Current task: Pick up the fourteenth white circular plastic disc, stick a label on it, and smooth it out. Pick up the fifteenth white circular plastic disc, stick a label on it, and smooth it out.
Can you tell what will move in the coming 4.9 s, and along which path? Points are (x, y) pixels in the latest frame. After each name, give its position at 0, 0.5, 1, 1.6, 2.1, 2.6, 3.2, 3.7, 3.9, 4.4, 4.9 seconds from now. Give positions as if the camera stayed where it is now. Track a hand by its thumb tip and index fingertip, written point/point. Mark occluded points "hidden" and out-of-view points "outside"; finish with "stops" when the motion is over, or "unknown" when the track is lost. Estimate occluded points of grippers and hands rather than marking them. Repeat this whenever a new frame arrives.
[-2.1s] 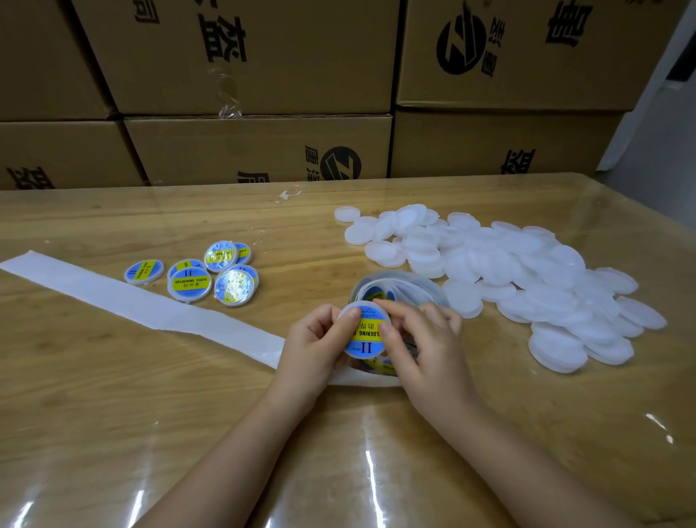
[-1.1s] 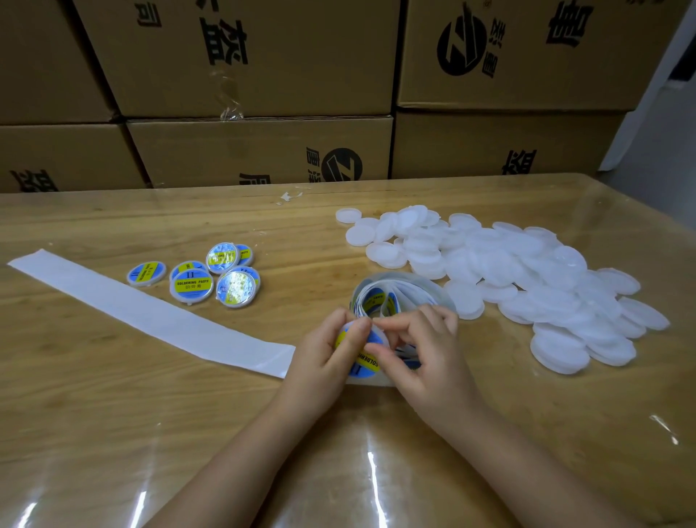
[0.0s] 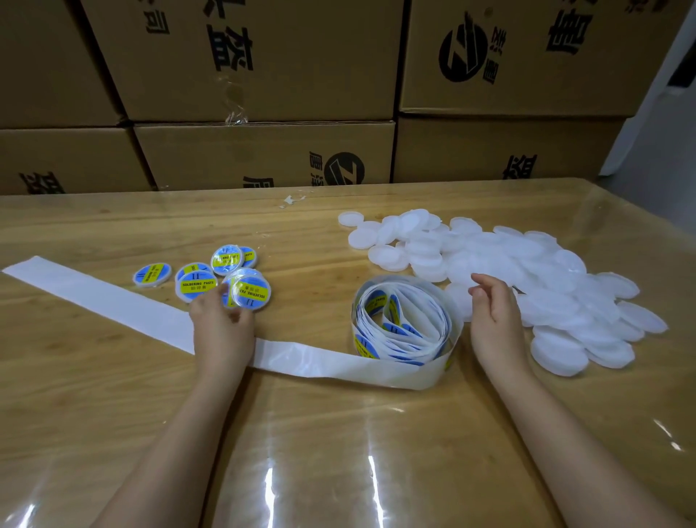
white circular plastic disc: (460, 300) (462, 302) (486, 298) (385, 331) (373, 327) (289, 293) (359, 319) (346, 318) (349, 317) (365, 325) (361, 323)
roll of labels with trailing backing strip: (405, 323) (405, 323) (405, 323) (405, 323) (398, 327) (394, 321) (390, 322) (384, 321) (388, 317) stops
round blue and yellow label: hidden hidden hidden hidden hidden (384, 363) (371, 368) (363, 370) (364, 376) (356, 390) (354, 400)
left hand: (239, 310)/(227, 288) (270, 311)/(271, 303) (370, 324)/(376, 321) (386, 342)/(381, 317) (368, 326)/(356, 336) (281, 293)/(270, 303) (351, 312)/(335, 326) (347, 312)/(325, 325) (346, 320)/(329, 326) (359, 325)/(352, 337) (356, 325)/(341, 337)
right hand: (479, 290)/(470, 274) (467, 309)/(457, 295) (478, 288)/(480, 288) (405, 319)/(396, 309) (424, 308)/(411, 319) (401, 341)/(403, 328) (380, 350)/(382, 322) (370, 350)/(368, 352) (368, 348)/(365, 356) (358, 364)/(350, 362) (360, 374)/(331, 382)

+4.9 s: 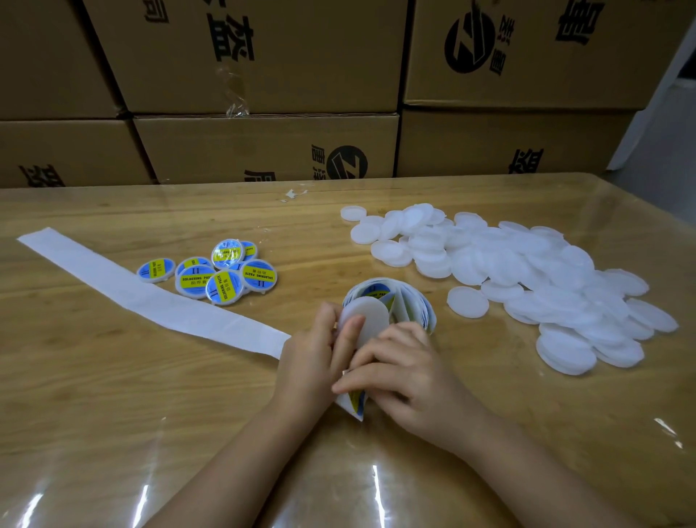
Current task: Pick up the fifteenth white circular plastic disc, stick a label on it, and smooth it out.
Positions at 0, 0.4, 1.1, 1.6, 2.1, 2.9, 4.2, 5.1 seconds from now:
white circular plastic disc: (364, 320) (340, 307) (369, 297) (378, 304) (380, 308) (383, 311) (384, 323) (377, 320)
roll of labels with trailing backing strip: (393, 310) (392, 314) (393, 336) stops
round blue and yellow label: (357, 398) (396, 347) (393, 305) (388, 311) (385, 312) (386, 313) (385, 323) (378, 320)
left hand: (359, 322)/(344, 334) (330, 303)/(324, 321) (359, 314)/(367, 318) (364, 318)/(374, 322) (368, 320)/(376, 322) (370, 320)/(380, 323) (368, 322)/(380, 337) (355, 310)/(366, 334)
right hand: (363, 371)/(333, 379) (379, 341)/(366, 346) (410, 307)/(410, 300) (401, 313)/(405, 304) (398, 314)/(405, 305) (399, 315)/(402, 305) (402, 313)/(384, 289) (418, 307)/(394, 292)

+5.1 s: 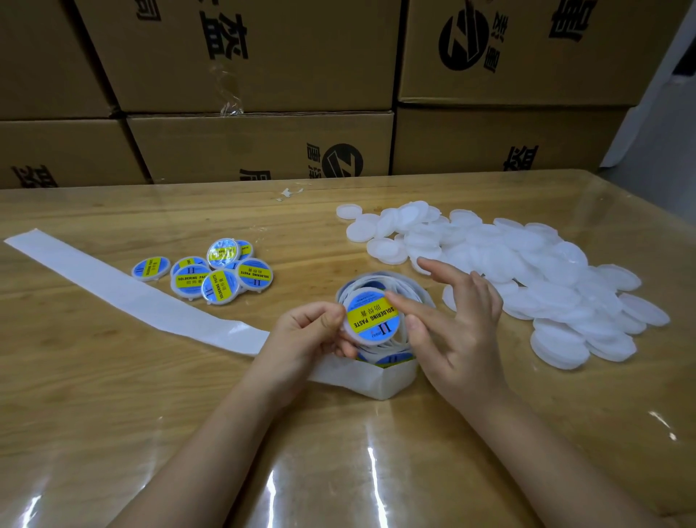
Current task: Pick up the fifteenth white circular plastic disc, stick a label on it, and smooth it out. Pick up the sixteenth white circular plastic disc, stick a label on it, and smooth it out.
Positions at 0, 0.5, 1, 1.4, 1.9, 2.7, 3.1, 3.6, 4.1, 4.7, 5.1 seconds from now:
white circular plastic disc: (372, 317) (380, 314) (382, 323) (363, 309) (384, 334) (371, 333) (362, 341) (288, 288) (252, 282) stops
round blue and yellow label: (373, 317) (381, 314) (383, 323) (364, 309) (385, 337) (372, 334) (362, 341) (289, 288) (252, 282) stops
left hand: (350, 308)/(360, 331) (359, 306)/(366, 328) (361, 306)/(369, 331) (339, 293)/(352, 322) (383, 330)/(377, 332) (368, 315)/(365, 331) (362, 310)/(356, 335) (271, 274)/(280, 287) (241, 300)/(220, 278) (279, 294)/(279, 292) (409, 364)/(398, 351)
right hand: (412, 304)/(388, 289) (379, 327)/(354, 311) (386, 318)/(363, 300) (406, 311)/(381, 296) (399, 308)/(380, 297) (396, 313)/(378, 291) (373, 334)/(361, 306) (389, 324)/(372, 315) (396, 319)/(378, 319) (496, 283)/(483, 262) (457, 309)/(457, 312)

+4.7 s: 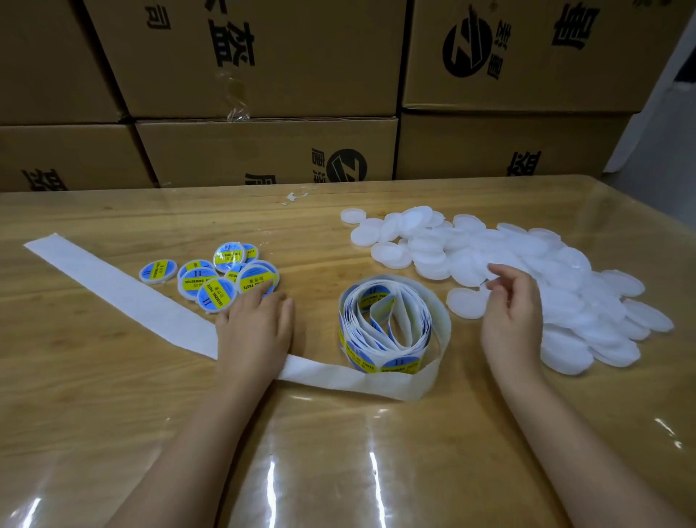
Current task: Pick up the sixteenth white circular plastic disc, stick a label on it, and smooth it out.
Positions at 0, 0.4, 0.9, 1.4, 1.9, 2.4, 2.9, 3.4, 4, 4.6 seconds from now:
white circular plastic disc: (467, 303) (461, 305) (440, 272) (394, 328) (407, 353) (303, 296) (388, 330) (357, 320) (365, 323) (358, 316)
roll of labels with trailing backing strip: (388, 324) (388, 324) (388, 324) (388, 324) (383, 322) (387, 322) (385, 320) (385, 318) (374, 311) (382, 314)
round blue and yellow label: hidden hidden hidden hidden hidden (385, 359) (378, 368) (367, 374) (351, 403) (356, 391)
left hand: (285, 297)/(284, 295) (414, 368)/(403, 355) (388, 345)/(390, 332) (378, 327)/(380, 332) (399, 348)/(384, 351) (298, 290)/(280, 309) (373, 321)/(357, 334) (348, 313)/(345, 324) (352, 318)/(344, 327) (345, 307)/(349, 321)
right hand: (500, 288)/(487, 267) (461, 314)/(461, 316) (463, 282)/(447, 276) (423, 312)/(413, 309) (442, 328)/(405, 331) (427, 335)/(416, 333) (395, 354)/(397, 330) (377, 354)/(374, 350) (356, 372)/(354, 372) (355, 374)/(343, 355)

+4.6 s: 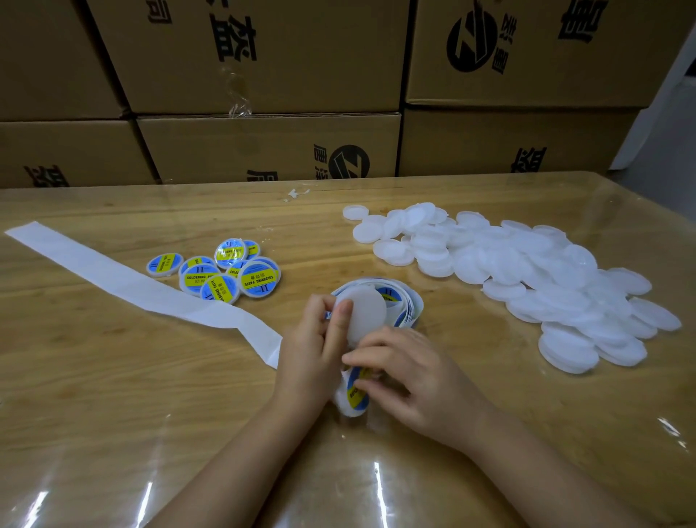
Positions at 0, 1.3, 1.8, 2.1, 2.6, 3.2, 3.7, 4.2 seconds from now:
white circular plastic disc: (360, 312) (365, 301) (381, 304) (383, 306) (385, 310) (390, 312) (372, 301) (379, 305)
roll of labels with trailing backing strip: (384, 311) (377, 337) stops
round blue and yellow label: (358, 389) (393, 303) (390, 310) (388, 312) (389, 314) (394, 315) (373, 301) (380, 304)
left hand: (347, 304)/(351, 318) (354, 305)/(354, 320) (367, 318)/(371, 321) (368, 321)/(372, 320) (375, 324)/(381, 323) (387, 328)/(382, 343) (351, 302)/(368, 316) (354, 306)/(370, 324)
right hand: (357, 372)/(344, 352) (411, 306)/(413, 296) (408, 309)/(409, 306) (405, 311)/(406, 308) (404, 314)/(405, 309) (400, 315)/(407, 312) (421, 307)/(399, 291) (394, 328)/(367, 316)

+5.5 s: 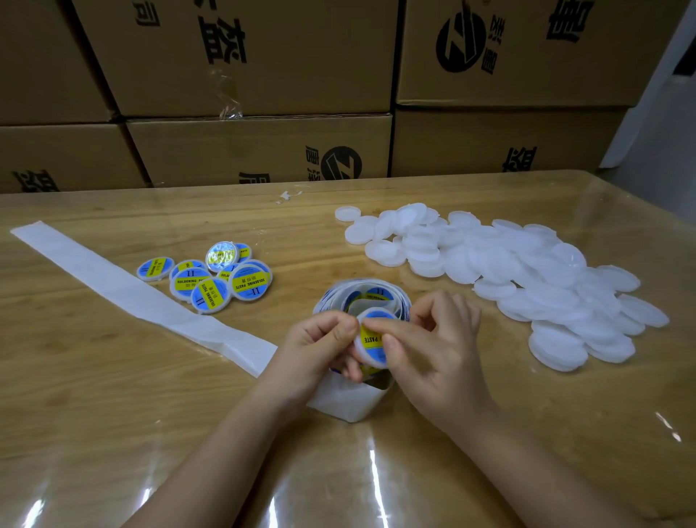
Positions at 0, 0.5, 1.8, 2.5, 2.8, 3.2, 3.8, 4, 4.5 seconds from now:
white circular plastic disc: (378, 336) (365, 324) (366, 335) (370, 322) (377, 332) (362, 329) (362, 349) (359, 346) (227, 291)
round blue and yellow label: (380, 336) (366, 324) (368, 334) (370, 322) (377, 332) (362, 329) (362, 349) (359, 346) (227, 291)
left hand: (365, 313)/(371, 347) (345, 308)/(352, 335) (351, 305)/(353, 343) (363, 317)/(358, 330) (373, 325)/(365, 341) (357, 312)/(348, 334) (366, 320)/(372, 318) (357, 314)/(367, 321) (231, 300)/(205, 273)
right hand: (390, 323)/(368, 311) (405, 310)/(384, 299) (398, 315)/(378, 299) (374, 334)/(375, 295) (397, 317)/(382, 311) (366, 343)/(372, 301) (368, 342)/(370, 321) (380, 328)/(367, 325) (421, 306)/(407, 299)

